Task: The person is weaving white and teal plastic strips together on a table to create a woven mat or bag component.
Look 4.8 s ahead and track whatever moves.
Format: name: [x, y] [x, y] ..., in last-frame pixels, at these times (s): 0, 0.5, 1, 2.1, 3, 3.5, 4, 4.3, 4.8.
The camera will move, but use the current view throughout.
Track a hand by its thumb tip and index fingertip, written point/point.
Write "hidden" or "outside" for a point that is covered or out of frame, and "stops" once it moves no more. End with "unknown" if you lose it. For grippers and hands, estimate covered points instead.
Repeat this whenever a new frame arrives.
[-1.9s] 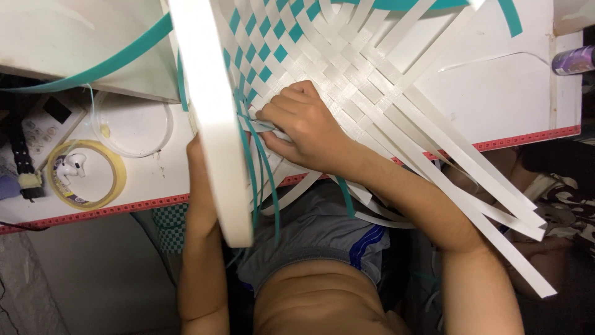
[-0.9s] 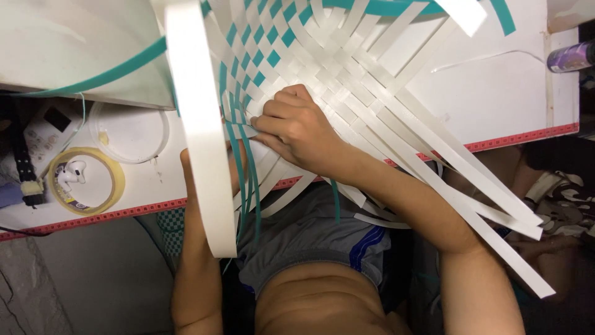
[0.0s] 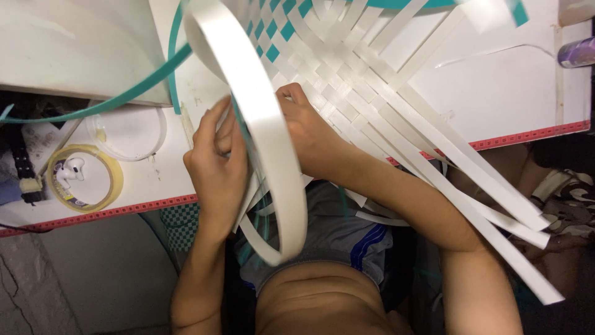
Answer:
white and teal woven strip mat: [296, 56] [296, 59] [295, 59] [296, 56] [310, 60] [310, 64] [315, 56] [336, 50] [330, 50]
left hand: [240, 124]/[228, 103] [245, 133]/[229, 114] [247, 128]/[232, 119] [253, 148]/[245, 138] [266, 125]/[249, 122] [263, 126]/[248, 123] [262, 135]/[250, 104] [272, 132]/[255, 84] [275, 129]/[253, 87]
right hand: [249, 139]/[257, 135] [254, 126]/[257, 130] [253, 128]/[260, 128] [248, 130]/[262, 132] [295, 166]/[273, 131] [289, 195]/[276, 130] [269, 149]/[265, 125] [272, 103]/[284, 86] [282, 101]/[278, 74]

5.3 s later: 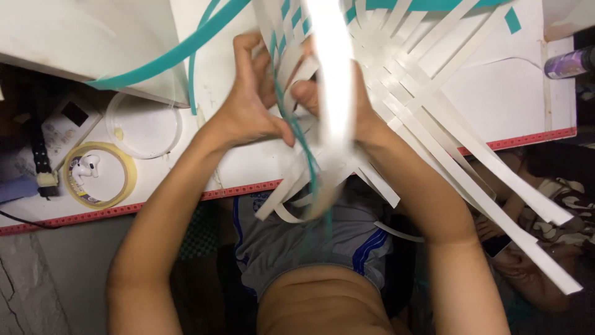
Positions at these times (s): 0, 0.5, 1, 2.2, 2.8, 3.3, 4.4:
white and teal woven strip mat: [358, 48] [354, 47] [360, 53] [364, 58] [371, 58] [349, 60] [375, 59]
left hand: [289, 142]/[273, 37] [284, 70]/[275, 21] [288, 61]/[298, 27] [276, 58]/[304, 48] [282, 72]/[300, 51] [302, 102]/[260, 80] [341, 119]/[319, 35]
right hand: [297, 88]/[297, 60] [304, 74]/[294, 28] [336, 109]/[324, 88] [312, 128]/[327, 113] [307, 131]/[330, 100] [314, 106]/[322, 94] [356, 75]/[325, 52]

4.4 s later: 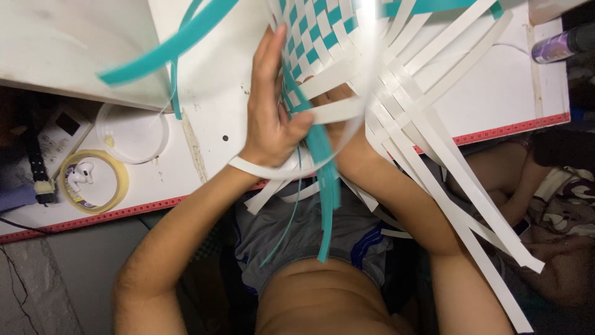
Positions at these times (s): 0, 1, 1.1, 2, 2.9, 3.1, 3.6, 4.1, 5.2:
white and teal woven strip mat: [344, 54] [345, 44] [340, 44] [330, 52] [330, 53] [330, 55] [337, 57] [330, 55] [317, 65]
left hand: [305, 117]/[279, 34] [301, 95]/[281, 53] [278, 86]/[264, 41] [239, 45]/[253, 61] [263, 57]/[262, 44] [270, 60]/[267, 37] [285, 67]/[271, 49] [257, 58]/[262, 71] [241, 44]/[258, 53]
right hand: [331, 71]/[302, 51] [325, 97]/[323, 99] [309, 91]/[305, 103] [288, 123]/[293, 94] [275, 94]/[301, 93] [273, 100]/[299, 91] [298, 98]/[312, 100] [277, 99]/[299, 93] [274, 134]/[295, 96]

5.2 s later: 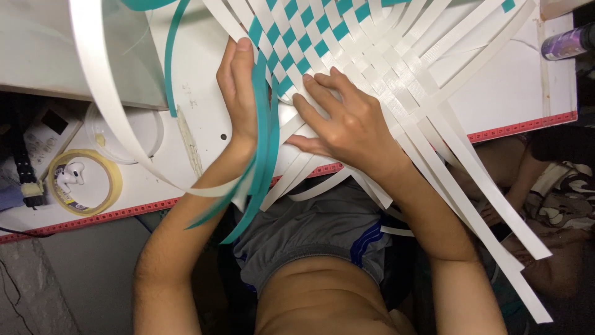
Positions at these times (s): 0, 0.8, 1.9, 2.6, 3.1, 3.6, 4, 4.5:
white and teal woven strip mat: [325, 65] [328, 70] [288, 94] [282, 101] [289, 98] [285, 96] [286, 96] [292, 99]
left hand: [243, 42]/[262, 52] [254, 38]/[268, 7] [206, 101]/[218, 83] [210, 87]/[224, 72] [213, 90]/[224, 74] [214, 99]/[229, 87] [213, 96]/[228, 85] [214, 103]/[226, 113]
right hand: [278, 138]/[300, 98] [281, 136]/[297, 99] [290, 122]/[285, 80] [291, 120]/[288, 74] [292, 121]/[290, 76] [290, 115]/[287, 70] [293, 112]/[291, 68] [302, 101]/[309, 64]

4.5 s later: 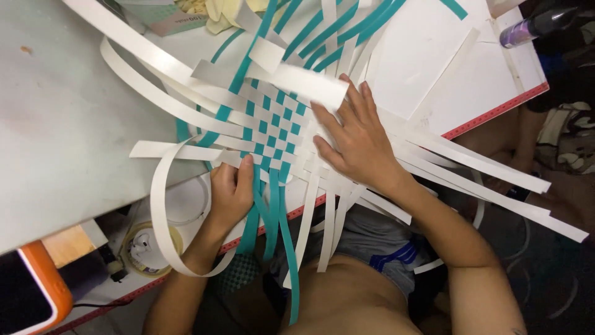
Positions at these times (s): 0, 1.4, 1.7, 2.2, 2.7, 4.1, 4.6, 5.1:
white and teal woven strip mat: [305, 138] [337, 114] [342, 124] [342, 123] [307, 111] [301, 100] [295, 104] [293, 103]
left hand: [242, 158]/[253, 163] [278, 119]/[283, 154] [295, 144]/[285, 165] [288, 152]/[280, 181] [228, 138]/[229, 147] unknown
right hand: [314, 138]/[312, 108] [345, 126]/[341, 91] [350, 131]/[342, 94] [350, 129]/[343, 94] [365, 177]/[353, 138] [345, 171]/[342, 132] [343, 173]/[342, 140] [343, 172]/[342, 138]

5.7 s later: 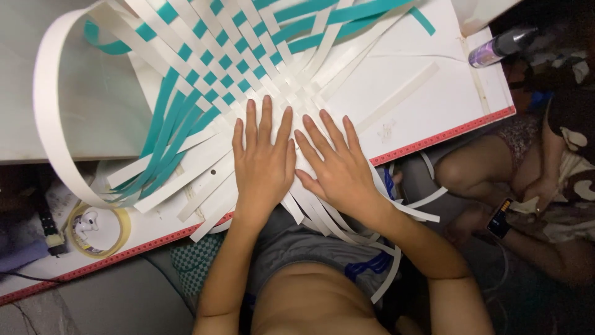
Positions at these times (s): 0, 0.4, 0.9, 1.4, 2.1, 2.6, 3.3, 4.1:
left hand: [291, 138]/[290, 108] [294, 142]/[291, 110] [292, 142]/[291, 109] [293, 142]/[292, 110] [293, 141]/[291, 109] [294, 142]/[292, 110] [292, 141]/[292, 113] [278, 201]/[272, 194]
right hand: [294, 167]/[295, 132] [296, 169]/[294, 138] [293, 210]/[281, 175] [400, 144]/[387, 119] [361, 81]/[353, 63] [351, 65]/[316, 46] [394, 104]/[375, 83] [350, 153]/[333, 132]

